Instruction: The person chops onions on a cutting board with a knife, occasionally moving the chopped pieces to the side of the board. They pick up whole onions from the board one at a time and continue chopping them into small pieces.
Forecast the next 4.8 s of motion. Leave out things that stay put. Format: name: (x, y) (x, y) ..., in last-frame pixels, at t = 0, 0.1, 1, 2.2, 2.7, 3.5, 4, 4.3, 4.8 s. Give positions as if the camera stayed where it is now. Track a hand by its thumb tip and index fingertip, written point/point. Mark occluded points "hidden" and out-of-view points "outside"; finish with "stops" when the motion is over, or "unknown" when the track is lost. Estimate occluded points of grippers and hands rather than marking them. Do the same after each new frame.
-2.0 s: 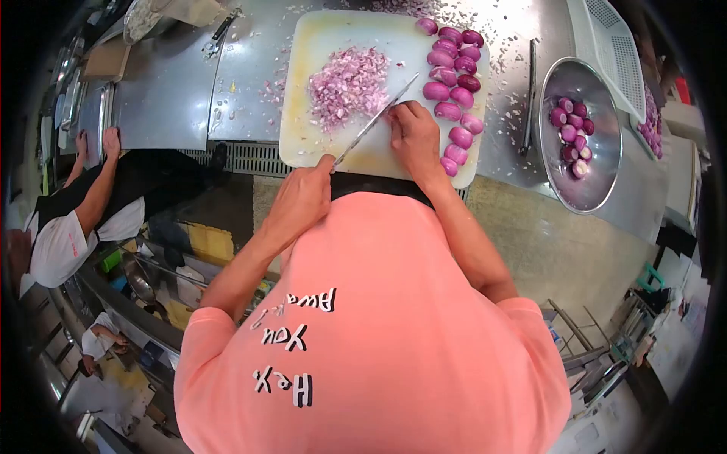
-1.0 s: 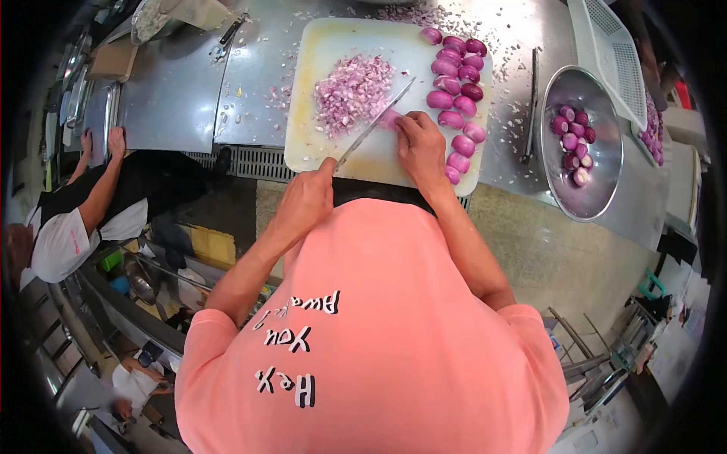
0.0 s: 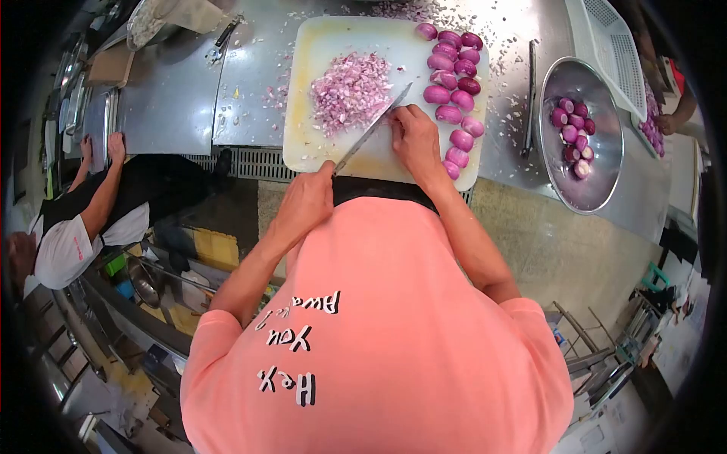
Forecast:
large kitchen knife: (370, 129) (374, 128) (383, 138) (371, 127) (373, 126) (386, 126) (383, 130) (365, 125) (375, 130)
red onion half: (393, 116) (394, 116) (409, 126) hidden hidden hidden hidden hidden hidden
red onion half: (449, 115) (449, 115) (449, 115) (388, 118) (389, 119) (396, 124) (398, 126) (389, 120) (394, 121)
right hand: (395, 121)/(393, 116) (398, 122)/(397, 117) (408, 127)/(409, 125) (391, 122)/(389, 115) (395, 122)/(393, 115) (398, 126)/(397, 118) (400, 126)/(398, 122) (398, 125)/(395, 119) (398, 121)/(396, 115)

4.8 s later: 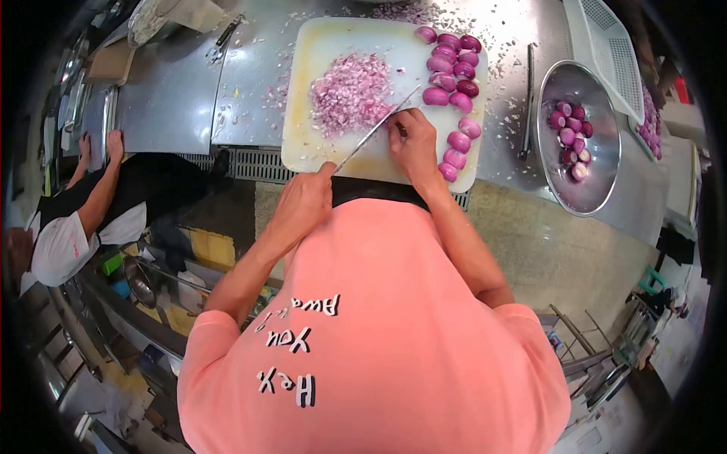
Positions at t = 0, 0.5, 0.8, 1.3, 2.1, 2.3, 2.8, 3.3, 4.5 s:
large kitchen knife: (374, 131) (366, 125) (371, 129) (372, 130) (376, 135) (385, 135) (369, 112) (369, 119) (380, 126)
red onion half: (435, 96) (435, 96) (435, 96) (435, 96) (435, 96) (435, 96) (395, 110) (388, 111) (396, 118)
left hand: (329, 178)/(332, 165) (324, 181)/(326, 167) (327, 179)/(327, 171) (329, 180)/(329, 170) (331, 178)/(330, 170) (331, 180)/(330, 175) (332, 164)/(329, 151) (332, 169)/(329, 161) (332, 172)/(330, 162)
right hand: (397, 122)/(395, 116) (394, 124)/(392, 118) (392, 121)/(391, 115) (397, 123)/(396, 119) (404, 124)/(405, 120) (438, 108)/(438, 104) (404, 113)/(400, 104) (399, 114)/(395, 104) (400, 117)/(399, 111)

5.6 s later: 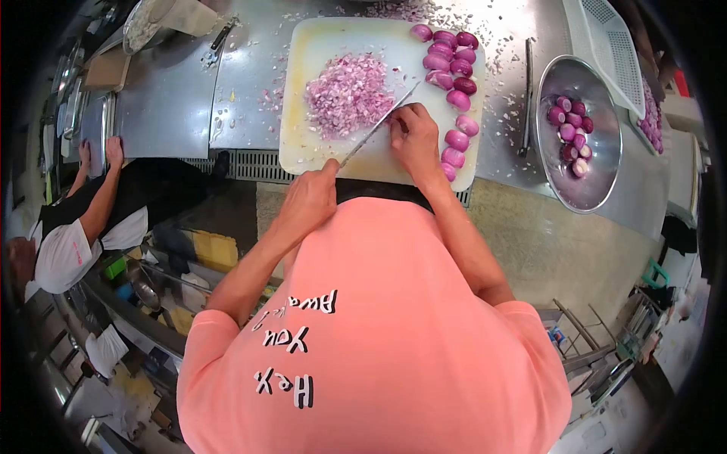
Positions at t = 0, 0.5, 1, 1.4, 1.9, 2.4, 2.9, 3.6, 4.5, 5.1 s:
large kitchen knife: (375, 127) (374, 129) (372, 129) (375, 133) (380, 135) (392, 137) (372, 118) (374, 126) (380, 130) (382, 134)
red onion half: (458, 100) (458, 100) (458, 100) (458, 100) (458, 100) (458, 99) (393, 119) (391, 119) (396, 123) (399, 127)
right hand: (397, 118)/(394, 112) (398, 123)/(396, 116) (400, 119)/(399, 114) (402, 125)/(400, 120) (409, 125)/(408, 121) (444, 109)/(443, 104) (399, 120)/(394, 115) (398, 122)/(396, 115) (403, 126)/(401, 118) (405, 130)/(403, 124)

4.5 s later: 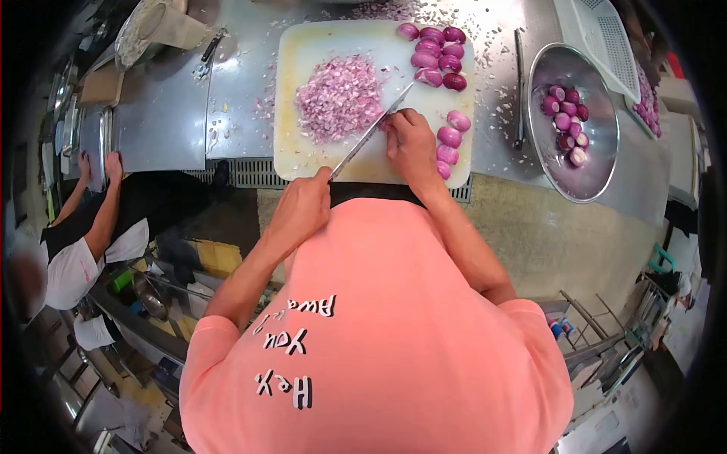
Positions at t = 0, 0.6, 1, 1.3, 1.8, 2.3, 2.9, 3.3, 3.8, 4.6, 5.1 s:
large kitchen knife: (370, 132) (373, 136) (370, 127) (371, 135) (370, 134) (368, 133) (375, 138) (378, 139) (381, 144) (370, 120) (370, 126)
red onion half: (428, 77) (428, 77) (428, 77) (428, 77) (428, 77) (428, 77) (428, 77) (428, 77) (428, 77) (383, 115) (386, 118)
right hand: (393, 126)/(391, 119) (396, 130)/(394, 124) (399, 128)/(396, 122) (394, 124)/(390, 119) (394, 127)/(392, 121) (393, 125)/(393, 119) (399, 129)/(399, 126) (401, 130)/(402, 127) (454, 94)/(453, 87) (389, 118)/(385, 110) (389, 118)/(388, 112)

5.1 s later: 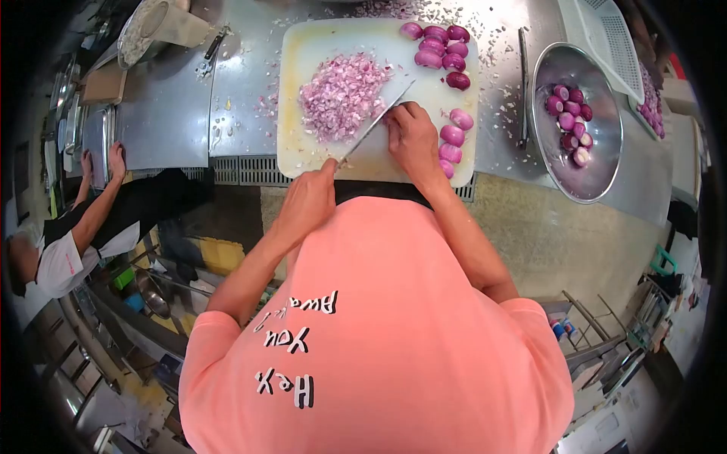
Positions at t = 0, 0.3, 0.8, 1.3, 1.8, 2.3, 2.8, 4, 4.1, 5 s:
large kitchen knife: (374, 124) (374, 125) (378, 128) (372, 122) (377, 127) (366, 122) (368, 125) (388, 120) (389, 121) (369, 106)
red onion half: (428, 59) (428, 59) (428, 59) (428, 59) (428, 59) (428, 59) (428, 59) (428, 59) (428, 59) (392, 104)
left hand: (330, 176)/(332, 163) (329, 177)/(331, 165) (335, 178)/(337, 167) (333, 179)/(334, 165) (329, 180)/(333, 167) (328, 175)/(327, 163) (328, 177)/(328, 163) (349, 168)/(346, 159) (346, 175)/(344, 167) (339, 159)/(334, 145)
right hand: (393, 116)/(392, 110) (395, 120)/(394, 114) (399, 124)/(399, 118) (399, 123)/(396, 118) (397, 118)/(396, 114) (398, 119)/(393, 112) (401, 124)/(392, 114) (410, 123)/(409, 121) (427, 113)/(427, 110) (401, 107)/(395, 98)

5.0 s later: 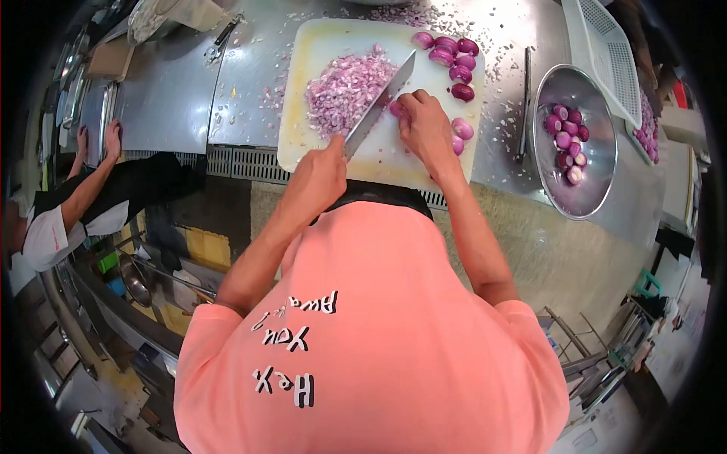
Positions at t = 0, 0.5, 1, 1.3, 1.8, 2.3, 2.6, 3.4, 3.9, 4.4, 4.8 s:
large kitchen knife: (377, 107) (386, 110) (385, 122) (391, 120) (394, 120) (396, 124) (397, 122) (393, 115) (400, 113) (391, 105) (402, 101)
red onion half: (399, 108) (401, 108) (409, 106) (406, 114) (406, 115) (410, 118) (411, 118) (408, 115) (411, 112) (403, 112) (403, 112)
left hand: (342, 157)/(338, 142) (354, 161)/(348, 142) (354, 169)/(349, 165) (350, 173)/(345, 162) (351, 173)/(348, 166) (345, 169)/(346, 157) (354, 168)/(350, 164) (351, 162)/(345, 163) (360, 161)/(351, 164) (357, 153)/(347, 159) (373, 152)/(365, 156)
right hand: (407, 112)/(402, 102) (408, 114)/(400, 101) (407, 123)/(404, 110) (412, 115)/(408, 107) (410, 115)/(409, 108) (413, 117)/(411, 110) (414, 118)/(414, 113) (413, 115)/(410, 110) (412, 113)/(410, 107) (407, 116)/(404, 110) (410, 118)/(406, 111)

